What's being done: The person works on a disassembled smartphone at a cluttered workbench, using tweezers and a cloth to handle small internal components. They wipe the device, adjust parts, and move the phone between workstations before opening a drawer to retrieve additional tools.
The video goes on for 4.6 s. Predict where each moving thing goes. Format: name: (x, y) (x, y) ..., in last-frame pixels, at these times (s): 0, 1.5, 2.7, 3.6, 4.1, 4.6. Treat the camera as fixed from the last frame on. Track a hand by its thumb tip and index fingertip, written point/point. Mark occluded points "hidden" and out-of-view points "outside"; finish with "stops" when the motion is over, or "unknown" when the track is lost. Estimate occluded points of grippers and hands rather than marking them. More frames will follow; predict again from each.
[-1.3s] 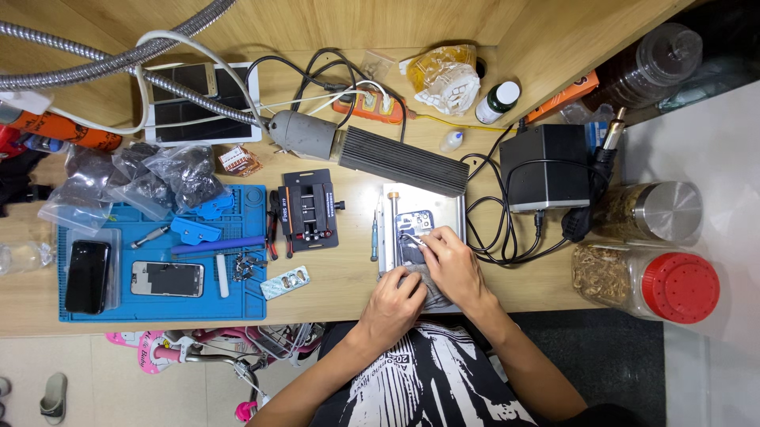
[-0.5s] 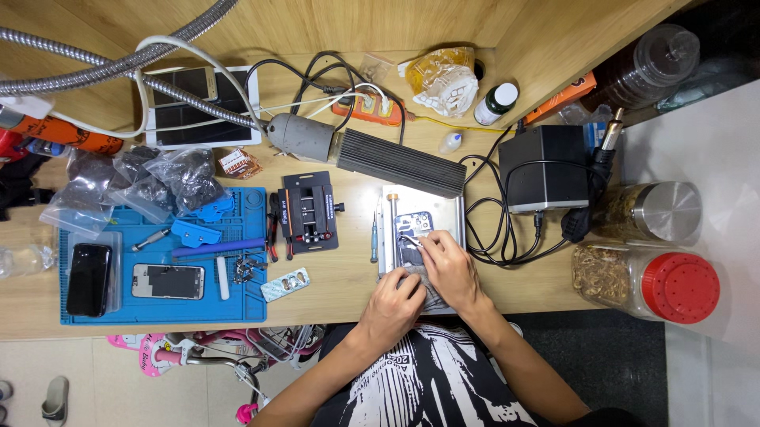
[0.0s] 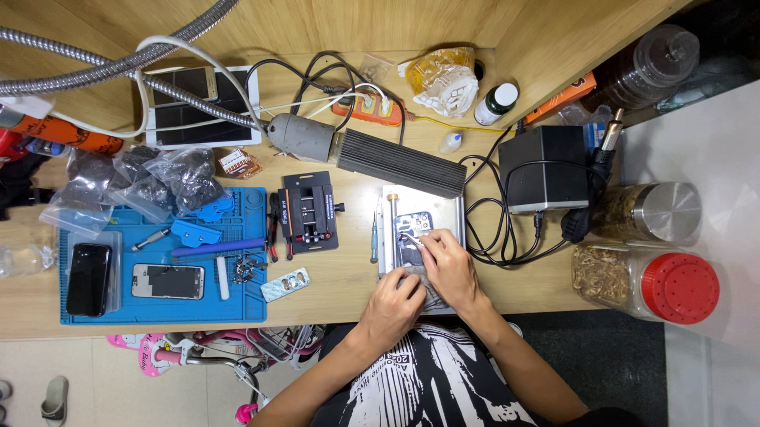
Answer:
perforated metal tweezers: (412, 240) (414, 234) (419, 227) (427, 212) (427, 209) (422, 207)
right hand: (422, 249)/(421, 237) (420, 246)/(419, 234) (424, 236)/(420, 225) (428, 222)/(412, 213) (427, 218)/(412, 211) (426, 216)/(409, 208)

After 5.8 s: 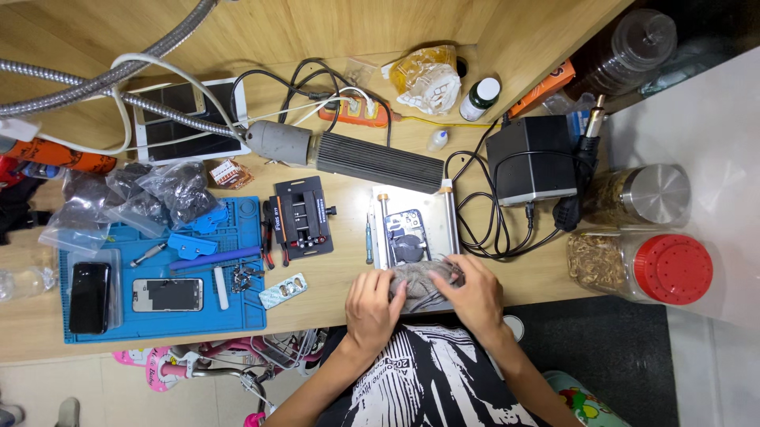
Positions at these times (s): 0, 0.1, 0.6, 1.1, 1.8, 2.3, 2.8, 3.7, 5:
blue smartphone housing: (407, 243) (407, 243) (407, 243) (407, 243) (407, 243) (407, 243) (407, 243) (409, 245) (397, 261)
grey cloth: (420, 282) (419, 286) (430, 292) (530, 271) (484, 272) stops
perforated metal tweezers: hidden hidden hidden (567, 272) (483, 318) (478, 317) (509, 322) (480, 326) (498, 312)
left hand: (404, 285)/(394, 274) (403, 284)/(391, 275) (400, 280)/(389, 276) (403, 281)/(392, 281) (394, 285)/(383, 289) (368, 312)/(359, 317) (376, 302)/(367, 304) (402, 267)/(391, 270) (376, 272)/(368, 272)
right hand: (432, 277)/(445, 262) (427, 281)/(443, 266) (445, 284)/(446, 279) (543, 268)/(546, 266) (478, 307)/(467, 298) (479, 303)/(465, 293) (496, 313)/(490, 311) (478, 309)/(461, 300) (493, 298)/(487, 292)

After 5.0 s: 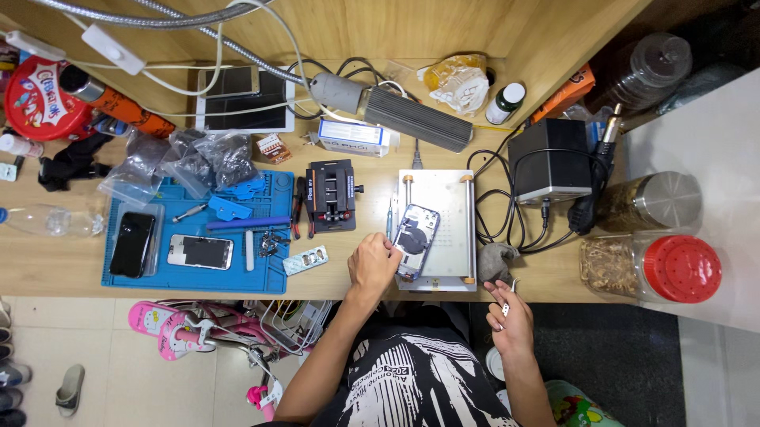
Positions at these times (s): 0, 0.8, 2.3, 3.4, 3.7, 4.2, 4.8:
blue smartphone housing: (414, 242) (415, 247) (261, 342) (279, 340) (278, 341) (284, 319) (302, 285)
perforated metal tweezers: (507, 304) (511, 303) hidden hidden hidden (320, 268) (270, 284)
left hand: (394, 249)/(387, 248) (394, 258)/(391, 258) (245, 367)/(246, 365) (260, 363)/(261, 363) (260, 364)/(261, 365) (268, 339)/(270, 338) (289, 315)/(293, 310)
right hand: (503, 290)/(498, 285) (506, 292)/(501, 285) (277, 221)/(273, 209) (248, 227)/(248, 209) (244, 228)/(241, 211) (309, 258)/(313, 260) (266, 293)/(276, 276)

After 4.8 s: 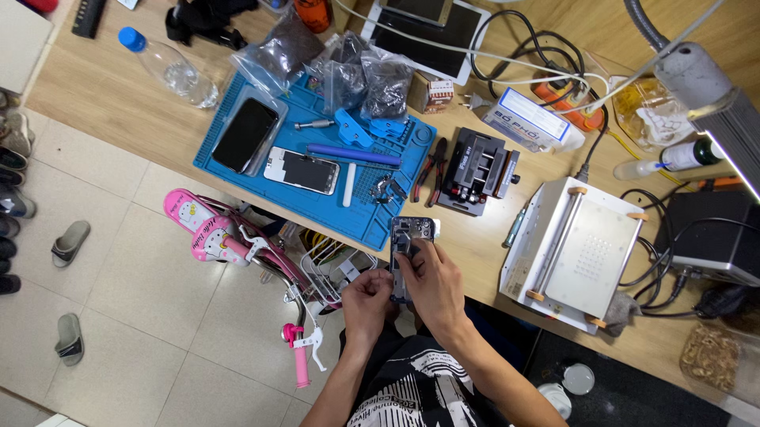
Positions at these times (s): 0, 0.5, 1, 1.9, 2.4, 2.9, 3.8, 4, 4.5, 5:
blue smartphone housing: (410, 255) (369, 263) (371, 260) (369, 270) (365, 269) (365, 263) (358, 257) (353, 256) (356, 257) (353, 265)
perforated metal tweezers: (404, 247) (367, 270) (369, 266) (368, 276) (363, 275) (363, 269) (356, 263) (352, 262) (353, 263) (350, 270)
bunch of small phone parts and flex cables: (387, 190) (387, 190) (381, 190) (394, 172) (400, 188) (417, 194) (417, 192) (433, 196) (421, 202) (405, 211)
left hand: (388, 280)/(391, 277) (352, 282)/(351, 282) (352, 274)/(352, 275) (350, 286)/(351, 285) (347, 286)/(347, 284) (345, 279)/(347, 278) (340, 274)/(340, 272) (336, 274)/(336, 272) (338, 273)/(338, 272) (333, 283)/(333, 280)
right hand: (397, 255)/(412, 241) (388, 205)/(386, 181) (387, 203)/(375, 181) (395, 165)/(394, 160) (399, 179)/(390, 181) (418, 179)/(406, 191) (400, 196)/(403, 195) (421, 181)/(420, 195) (403, 201)/(404, 207) (395, 209)/(394, 202)

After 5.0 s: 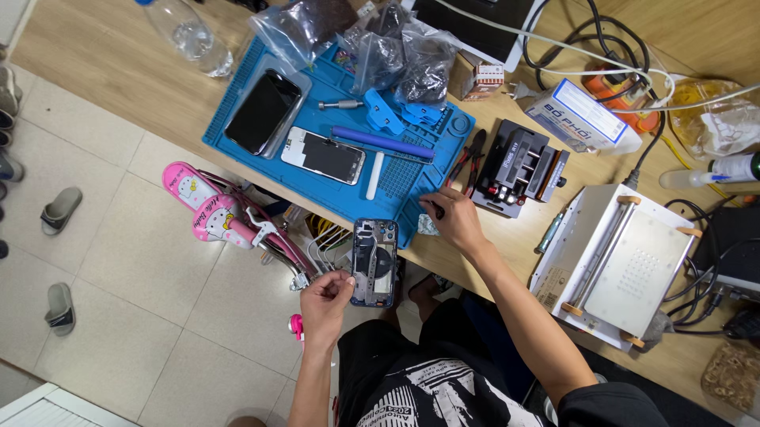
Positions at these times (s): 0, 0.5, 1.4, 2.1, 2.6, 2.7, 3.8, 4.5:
blue smartphone housing: (374, 263) (365, 284) (379, 374) (186, 396) outside outside outside outside
perforated metal tweezers: (370, 269) (362, 289) (375, 379) (191, 400) outside outside outside outside
bunch of small phone parts and flex cables: (435, 209) (429, 208) (447, 396) (243, 414) (21, 313) outside outside outside
left hand: (352, 282)/(352, 279) (343, 302)/(343, 299) (353, 385)/(354, 382) (169, 413)/(174, 408) outside outside outside outside
right hand: (424, 206)/(423, 199) (426, 205)/(424, 198) (429, 385)/(425, 385) (216, 412)/(217, 405) outside/(4, 316) outside outside outside

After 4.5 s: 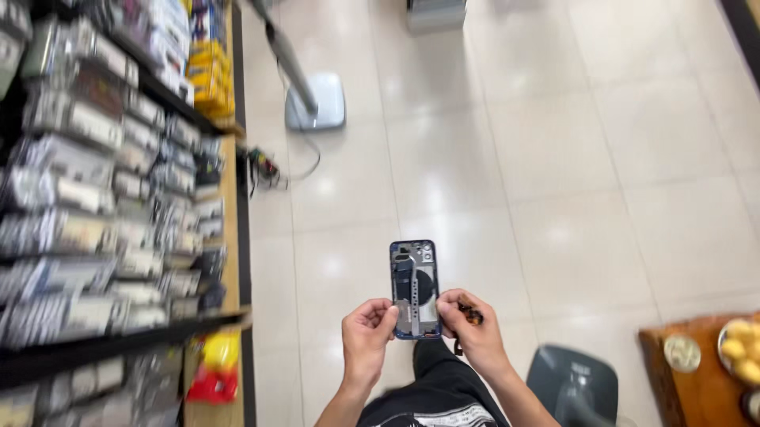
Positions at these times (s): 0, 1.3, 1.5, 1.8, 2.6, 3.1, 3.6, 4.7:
blue smartphone housing: (414, 289) outside outside outside outside outside outside outside
perforated metal tweezers: (414, 298) outside outside outside outside outside outside hidden
bunch of small phone parts and flex cables: (470, 314) outside outside outside outside outside outside outside
left hand: (391, 302)/(392, 302) outside outside outside outside outside outside outside
right hand: (439, 298)/(435, 301) outside outside outside outside outside outside outside

